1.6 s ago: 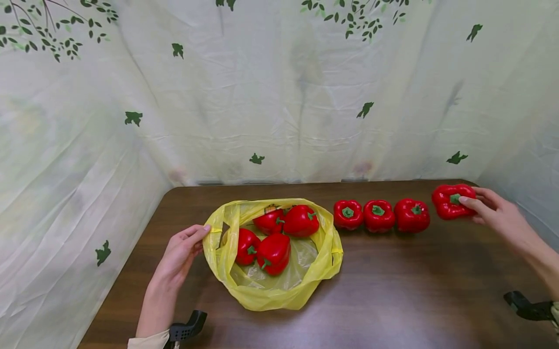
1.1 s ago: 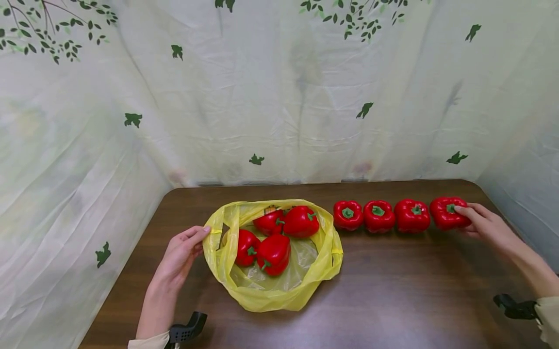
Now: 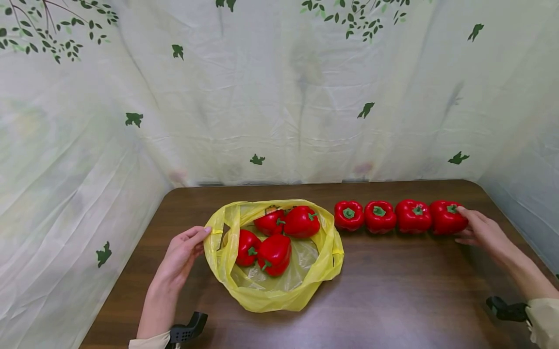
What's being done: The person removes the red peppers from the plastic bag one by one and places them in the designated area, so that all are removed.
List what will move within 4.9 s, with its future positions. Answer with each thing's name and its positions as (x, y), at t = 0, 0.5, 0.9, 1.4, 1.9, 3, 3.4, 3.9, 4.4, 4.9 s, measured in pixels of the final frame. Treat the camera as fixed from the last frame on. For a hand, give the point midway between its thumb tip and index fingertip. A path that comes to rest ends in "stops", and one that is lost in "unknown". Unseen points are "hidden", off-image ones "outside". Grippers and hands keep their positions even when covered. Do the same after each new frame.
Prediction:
red bell pepper: (302, 222) (302, 222) (302, 222) (302, 222) (302, 222) (302, 222) (300, 223) (300, 228) (302, 229) (315, 230)
right hand: (449, 211) (460, 201) (447, 196) (404, 206) (363, 214) (294, 218) (292, 220) (295, 226) (293, 227) (308, 229)

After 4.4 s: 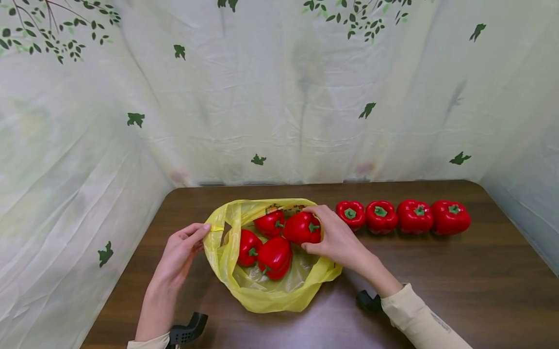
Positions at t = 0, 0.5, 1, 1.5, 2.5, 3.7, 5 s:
red bell pepper: (303, 229) (317, 230) (336, 229) (348, 241) (355, 243) stops
right hand: (294, 227) (310, 229) (329, 229) (339, 242) (349, 243) (350, 243) (319, 242)

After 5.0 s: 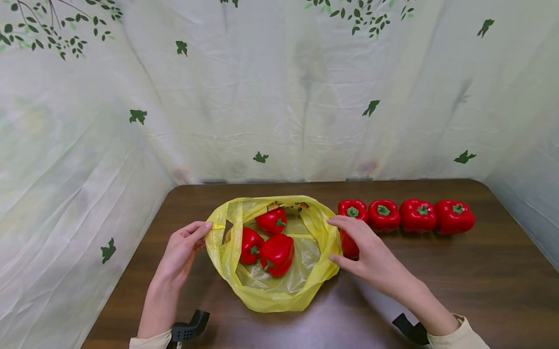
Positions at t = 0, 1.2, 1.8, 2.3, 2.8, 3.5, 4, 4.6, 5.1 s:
red bell pepper: (277, 255) (275, 257) (278, 259) (278, 252) (287, 250) (318, 255) (354, 242) (389, 241) (401, 241)
right hand: (321, 240) (265, 256) (267, 256) (274, 250) (285, 250) (317, 255) (354, 245) (392, 244) (399, 242)

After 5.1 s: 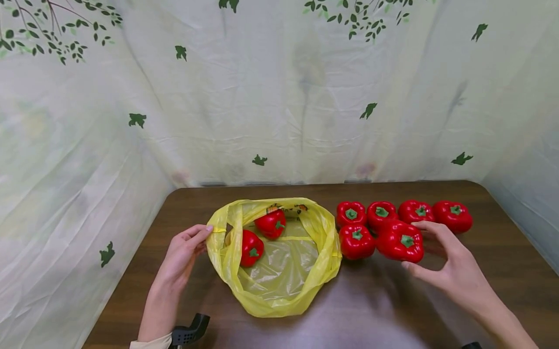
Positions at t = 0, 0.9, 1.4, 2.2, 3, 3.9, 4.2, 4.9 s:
right hand: (398, 243) (390, 242) (389, 240) (389, 235) (331, 238) (279, 230) (275, 228) (271, 238)

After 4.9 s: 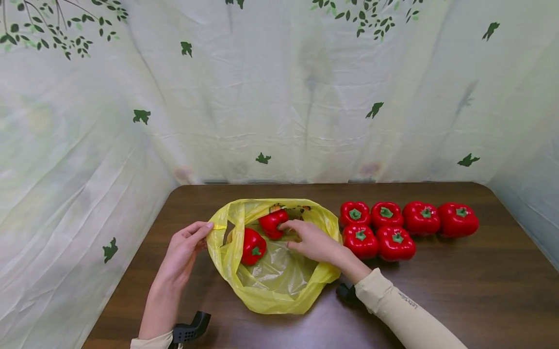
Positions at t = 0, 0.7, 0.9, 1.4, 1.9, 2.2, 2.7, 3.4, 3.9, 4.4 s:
red bell pepper: (274, 224) (280, 232) (281, 233) (281, 234) (280, 233) (280, 232) (282, 235) (286, 237) (298, 241) (317, 239)
right hand: (274, 237) (281, 249) (283, 248) (272, 235) (265, 235) (264, 234) (272, 235) (278, 239) (287, 240) (305, 239)

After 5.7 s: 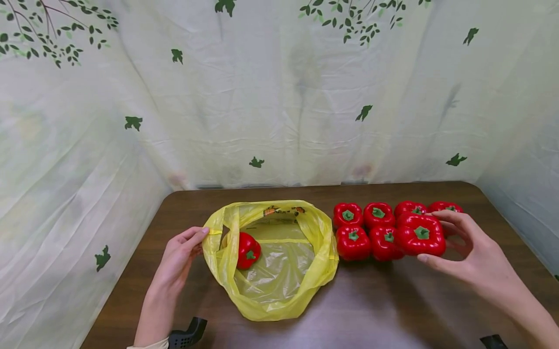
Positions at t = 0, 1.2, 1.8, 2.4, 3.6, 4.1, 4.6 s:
red bell pepper: (420, 236) (428, 248) (425, 245) stops
right hand: (417, 234) (426, 243) (424, 242) (433, 234) (353, 232) (308, 239) (275, 238)

